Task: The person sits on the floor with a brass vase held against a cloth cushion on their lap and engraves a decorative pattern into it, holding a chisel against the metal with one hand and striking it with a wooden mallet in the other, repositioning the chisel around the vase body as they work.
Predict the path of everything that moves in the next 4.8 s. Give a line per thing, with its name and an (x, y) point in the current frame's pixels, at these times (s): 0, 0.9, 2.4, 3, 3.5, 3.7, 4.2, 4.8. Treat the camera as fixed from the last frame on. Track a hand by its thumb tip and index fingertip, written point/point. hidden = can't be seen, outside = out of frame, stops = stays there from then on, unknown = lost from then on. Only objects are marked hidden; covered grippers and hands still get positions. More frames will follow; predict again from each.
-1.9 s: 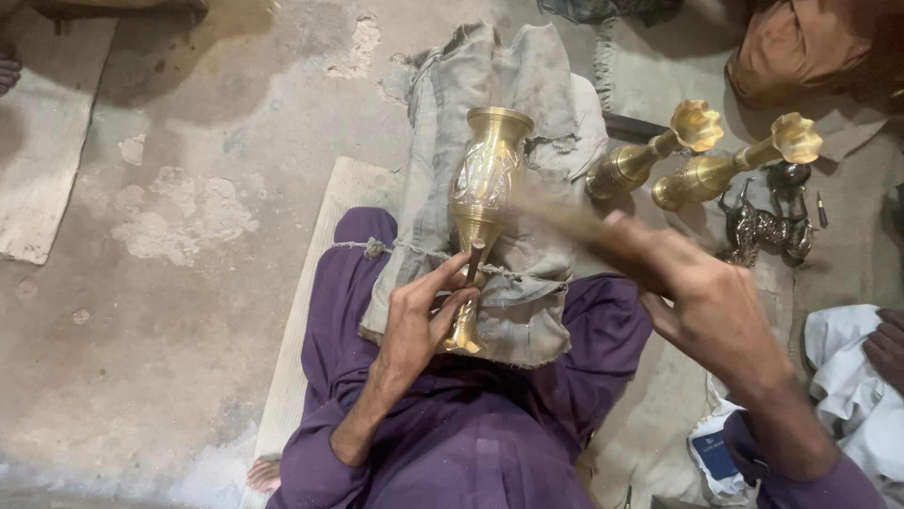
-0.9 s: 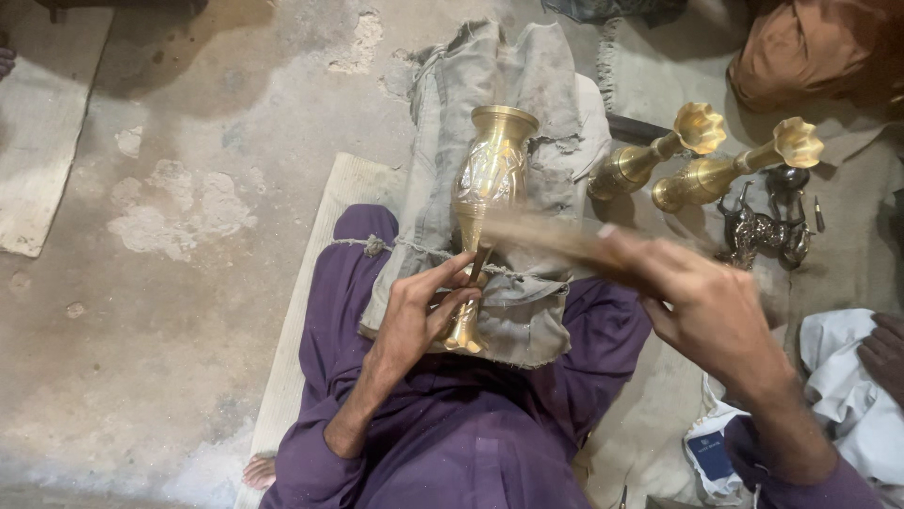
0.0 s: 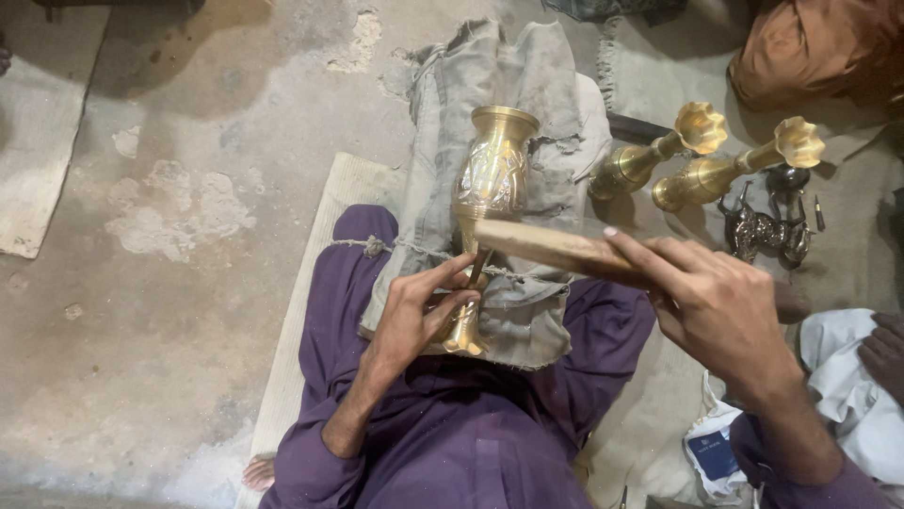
wooden mallet stick: (621, 263) (615, 235) (615, 254) (611, 225) (613, 243) (619, 252) (619, 255) (608, 239)
right hand: (648, 289)/(614, 235) (642, 281)/(629, 210) (641, 277)/(614, 218) (631, 274)/(626, 198) (637, 267)/(612, 209) (642, 279)/(600, 220) (638, 278)/(597, 225) (638, 281)/(610, 209)

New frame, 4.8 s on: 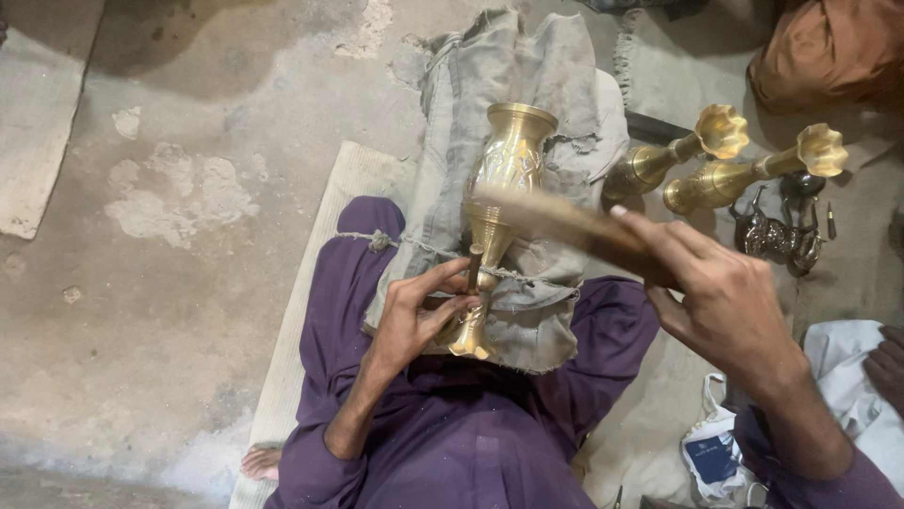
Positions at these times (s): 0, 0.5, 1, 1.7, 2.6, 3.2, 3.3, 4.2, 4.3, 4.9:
wooden mallet stick: (619, 242) (620, 241) (625, 247) (636, 262) (612, 233) (622, 267) (602, 267) (518, 293) (522, 288) (657, 328)
small metal chisel: (473, 276) (474, 275) (476, 274) (474, 278) (475, 279) (466, 279) (425, 261) (438, 256) (455, 273) (475, 265)
left hand: (471, 303)/(469, 257) (471, 301)/(471, 256) (472, 304)/(473, 257) (469, 304)/(471, 258) (468, 306)/(472, 260) (458, 300)/(461, 262) (436, 273)/(435, 257) (456, 286)/(441, 244) (473, 305)/(463, 260) (471, 295)/(476, 249)
right hand: (647, 286)/(624, 211) (646, 275)/(626, 210) (645, 277)/(621, 218) (650, 281)/(617, 231) (647, 287)/(630, 206) (652, 297)/(618, 240) (641, 310)/(627, 242) (497, 325)/(516, 306) (497, 325)/(515, 308) (541, 328)/(561, 322)

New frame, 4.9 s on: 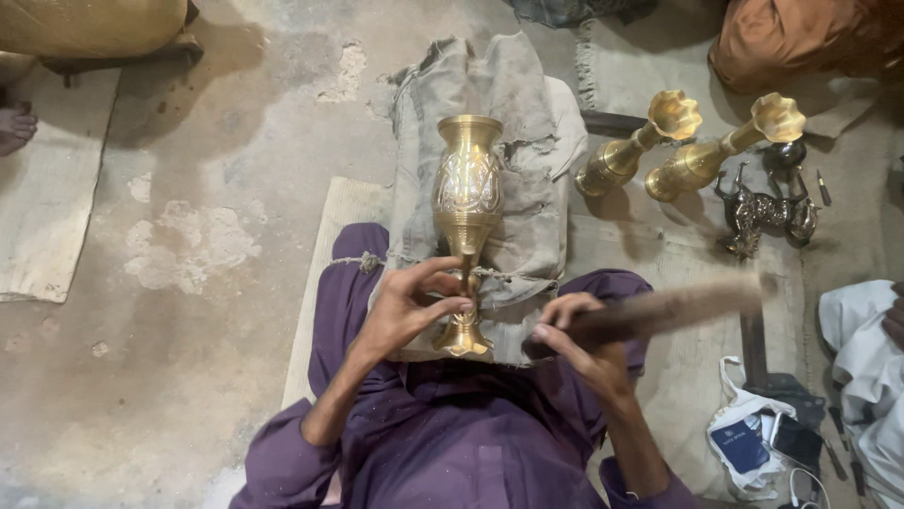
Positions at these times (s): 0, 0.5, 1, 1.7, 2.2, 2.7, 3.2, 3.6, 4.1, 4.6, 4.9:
wooden mallet stick: (653, 314) (630, 265) (604, 267) (609, 274) (611, 268) (613, 274) (619, 278) (613, 281) (614, 280) (616, 278) (636, 264)
small metal chisel: (466, 276) (484, 285) (484, 286) (484, 285) (484, 286) (483, 285) (484, 285) (486, 287) stops
left hand: (466, 305)/(465, 260) (477, 310)/(488, 271) (473, 311)/(486, 272) (476, 311)/(486, 270) (475, 311)/(486, 274) stops
right hand: (540, 329)/(558, 320) (582, 326)/(598, 309) (604, 314)/(611, 260) (628, 319)/(615, 254) (632, 319)/(618, 257) (635, 323)/(616, 264) (641, 322)/(615, 262) (641, 314)/(624, 255) (653, 311)/(629, 253) (649, 305)/(631, 249) (652, 310)/(643, 247)

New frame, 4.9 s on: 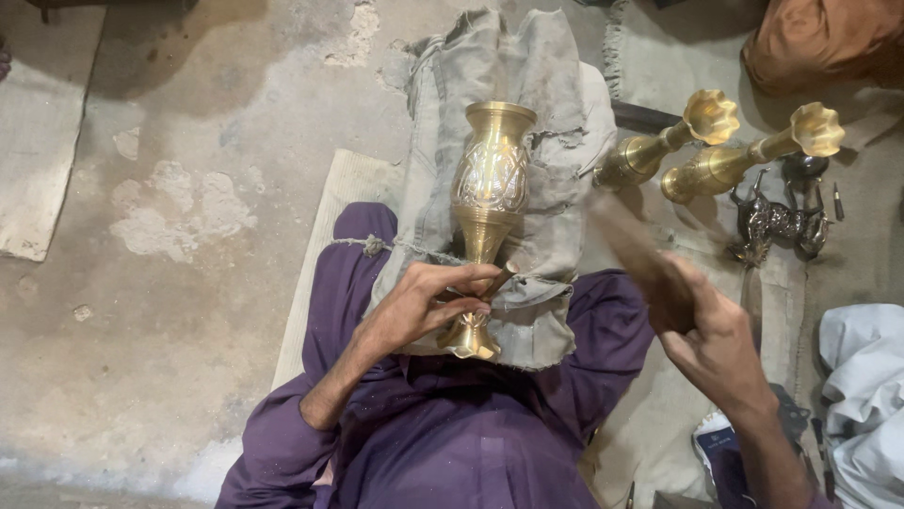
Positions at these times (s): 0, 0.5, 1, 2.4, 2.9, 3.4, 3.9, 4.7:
wooden mallet stick: (647, 269) (643, 272) (650, 274) (636, 290) (639, 290) (636, 293) (642, 276) (640, 288)
right hand: (657, 316)/(657, 252) (666, 313)/(664, 246) (660, 312)/(658, 248) (678, 312)/(651, 262) (682, 316)/(658, 266) (676, 317)/(660, 261) (680, 319)/(669, 257) (686, 318)/(659, 265)

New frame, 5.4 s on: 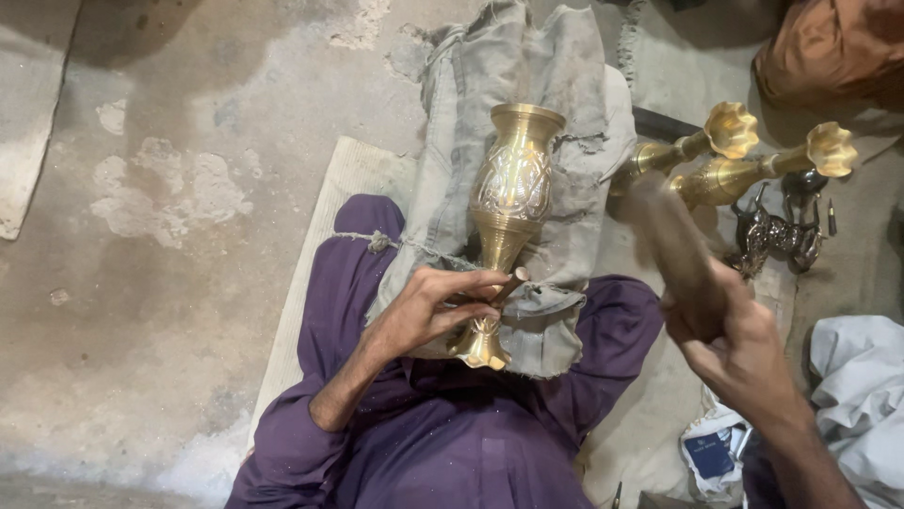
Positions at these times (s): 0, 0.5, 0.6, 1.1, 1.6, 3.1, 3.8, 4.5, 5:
wooden mallet stick: (681, 263) (654, 287) (678, 284) (684, 269) (680, 270) (652, 304) (688, 344) (627, 286) (582, 293)
small metal chisel: (507, 288) (508, 290) (509, 290) (508, 294) (508, 294) (492, 293) (321, 281) (478, 260) (508, 268)
left hand: (491, 316)/(507, 276) (489, 315)/(507, 275) (490, 315)/(508, 276) (490, 315)/(508, 279) (488, 315)/(506, 275) (479, 311)/(492, 280) (340, 289)/(320, 261) (467, 284)/(480, 240) (492, 291)/(517, 251)
right hand: (672, 326)/(671, 257) (684, 321)/(683, 257) (684, 326)/(670, 267) (680, 322)/(680, 264) (685, 316)/(692, 253) (674, 324)/(652, 273) (562, 337)/(593, 330) (575, 342)/(595, 324) (593, 339)/(614, 297)

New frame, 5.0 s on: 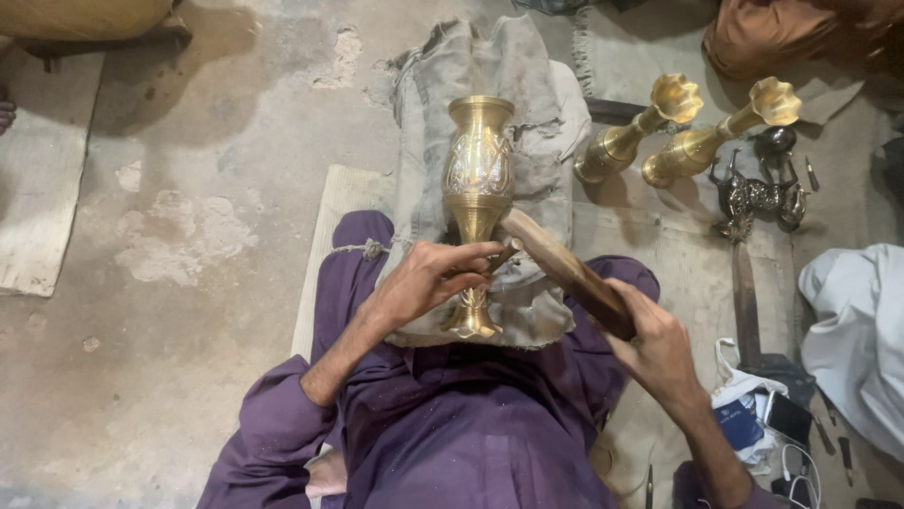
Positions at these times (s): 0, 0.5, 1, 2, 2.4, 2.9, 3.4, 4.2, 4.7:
wooden mallet stick: (576, 279) (589, 269) (620, 276) (626, 277) (627, 285) (633, 286) (636, 290) (637, 293) (655, 298)
small metal chisel: (497, 260) (499, 261) (499, 263) (500, 268) (499, 272) (503, 274) stops
left hand: (486, 285)/(503, 242) (487, 284)/(502, 245) (487, 286)/(504, 246) (483, 291)/(502, 252) (485, 295)/(505, 254) (487, 299)/(507, 258) stops
right hand: (594, 321)/(607, 277) (624, 308)/(613, 249) (653, 309)/(641, 245) (663, 309)/(653, 252) (663, 312)/(649, 253) (665, 308)/(648, 256) (679, 314)/(654, 262) (673, 320)/(664, 263) (656, 321)/(651, 271)

